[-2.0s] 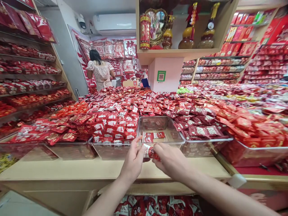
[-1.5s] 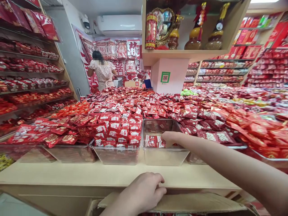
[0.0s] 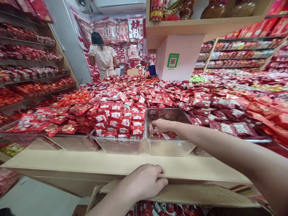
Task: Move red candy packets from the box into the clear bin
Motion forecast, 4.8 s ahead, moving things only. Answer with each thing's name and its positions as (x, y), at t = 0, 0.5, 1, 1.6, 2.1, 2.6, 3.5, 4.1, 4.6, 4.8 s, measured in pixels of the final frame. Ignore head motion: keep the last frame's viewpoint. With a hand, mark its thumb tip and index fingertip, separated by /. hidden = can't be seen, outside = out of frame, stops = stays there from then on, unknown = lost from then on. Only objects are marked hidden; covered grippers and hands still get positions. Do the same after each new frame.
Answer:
red and white candy packet: (153, 130) (162, 147) (158, 142) (156, 138) (155, 145) stops
left hand: (165, 179)/(165, 178) (159, 151)/(156, 141) (152, 145)/(153, 143) (169, 179)/(169, 183) (167, 178)/(167, 183) (167, 179)/(166, 180) (168, 167)/(169, 151) (162, 159)/(161, 137) outside outside
right hand: (153, 132)/(154, 128) (163, 133)/(163, 144) (169, 137)/(169, 136) (159, 139)/(152, 137) (165, 140)/(162, 137) (164, 139)/(162, 134) (152, 142)/(155, 137) (190, 150)/(187, 149) outside outside

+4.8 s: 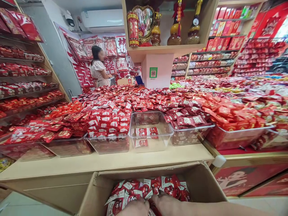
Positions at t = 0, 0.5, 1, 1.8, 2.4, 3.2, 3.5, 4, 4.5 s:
red and white candy packet: hidden (152, 200) (154, 174) (159, 176) (150, 165) (156, 126) (153, 131) (155, 142) (155, 143)
red and white candy packet: hidden (142, 213) (141, 205) (141, 199) (145, 195) (129, 175) stops
left hand: (144, 215)/(149, 208) outside/(151, 204) (151, 181)/(158, 164) (156, 175)/(158, 191) (153, 166)/(156, 165) (136, 149)/(138, 149) (136, 151)/(138, 152) (136, 153)/(139, 155) (137, 153)/(139, 155)
right hand: outside/(154, 205) (158, 207)/(160, 210) (161, 166)/(165, 177) (163, 159)/(165, 170) (155, 170)/(156, 169) (157, 131)/(155, 121) (157, 137)/(153, 133) (152, 139)/(151, 139) (142, 144)/(136, 139)

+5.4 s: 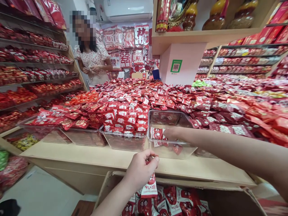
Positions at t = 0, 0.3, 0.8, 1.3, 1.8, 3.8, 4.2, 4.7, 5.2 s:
red and white candy packet: (176, 148) (173, 145) (172, 143) (172, 143) (171, 145) (172, 144) (175, 146) stops
red and white candy packet: (150, 185) (149, 185) (149, 185) (150, 185) (150, 184) (150, 185) (150, 171) (164, 164) (179, 167)
left hand: (159, 158)/(160, 159) (158, 158)/(159, 160) (158, 157)/(160, 159) (159, 157)/(160, 159) (159, 157)/(160, 160) (159, 157)/(159, 160) (144, 147)/(145, 145) (167, 164)/(160, 150) (174, 174)/(170, 163)
right hand: (170, 149)/(167, 143) (167, 143)/(166, 142) (164, 139)/(157, 135) (161, 141)/(157, 137) (170, 141)/(168, 140) (171, 147)/(172, 144) (164, 138)/(167, 141) (170, 164)/(172, 170) (176, 161)/(173, 161)

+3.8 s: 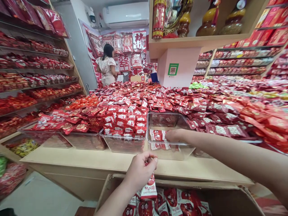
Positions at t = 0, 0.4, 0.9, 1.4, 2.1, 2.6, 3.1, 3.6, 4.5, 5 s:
red and white candy packet: (149, 186) (149, 172) (161, 165) (175, 167) (176, 146) (161, 149) stops
left hand: (158, 159)/(158, 161) (143, 149)/(144, 148) (165, 165)/(158, 152) (172, 175)/(168, 164) (159, 160)/(158, 159) (162, 169)/(163, 174) (162, 169)/(161, 175) (162, 169)/(161, 176) (161, 168)/(160, 176) (163, 171)/(162, 179)
right hand: (170, 149)/(171, 146) (162, 140)/(165, 142) (167, 165)/(170, 171) (173, 162)/(171, 162) (187, 140)/(183, 140) (164, 148)/(164, 144) unknown

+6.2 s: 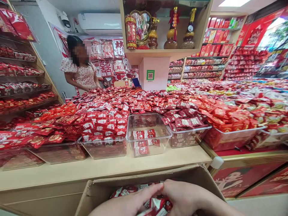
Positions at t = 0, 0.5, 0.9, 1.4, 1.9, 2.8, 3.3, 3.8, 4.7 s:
red and white candy packet: (160, 206) (156, 167) (156, 172) (157, 169) (158, 174) (148, 169) (153, 166) (151, 173) (154, 177)
red and white candy packet: (148, 209) (150, 183) (147, 193) (144, 181) (146, 186) (134, 172) (142, 188) (141, 190) (140, 197)
left hand: outside/(162, 189) (157, 192)/(149, 158) (152, 206)/(153, 168) (149, 187)/(151, 166) (158, 186)/(154, 181) (140, 178)/(148, 171) (149, 176)/(149, 167) (147, 174)/(152, 170) (147, 179)/(149, 185)
right hand: outside/(153, 210) (154, 180)/(150, 164) (157, 176)/(156, 169) (159, 167)/(159, 164) (158, 171)/(158, 168) (164, 166)/(155, 161) (158, 172)/(158, 162) (157, 184)/(154, 172) (161, 167)/(159, 163)

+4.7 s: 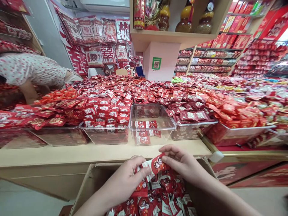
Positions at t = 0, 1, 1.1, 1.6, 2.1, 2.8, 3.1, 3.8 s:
red and white candy packet: (155, 165) (159, 137) (159, 137) (156, 138) stops
red and white candy packet: (141, 182) (135, 173) (135, 174) (136, 173) (136, 173) (146, 172) (124, 147) (126, 152)
left hand: (150, 166)/(151, 172) (142, 165)/(145, 159) (142, 166)/(145, 160) (142, 166)/(144, 160) (141, 164)/(144, 158) (152, 171)/(152, 151) (129, 141)/(125, 132) (130, 147)/(130, 140)
right hand: (164, 156)/(161, 152) (159, 138)/(160, 134) (158, 138)/(159, 135) (151, 131)/(151, 132) (150, 123)/(148, 123) (153, 183)/(154, 179) (160, 128)/(155, 128) (140, 130)/(134, 131)

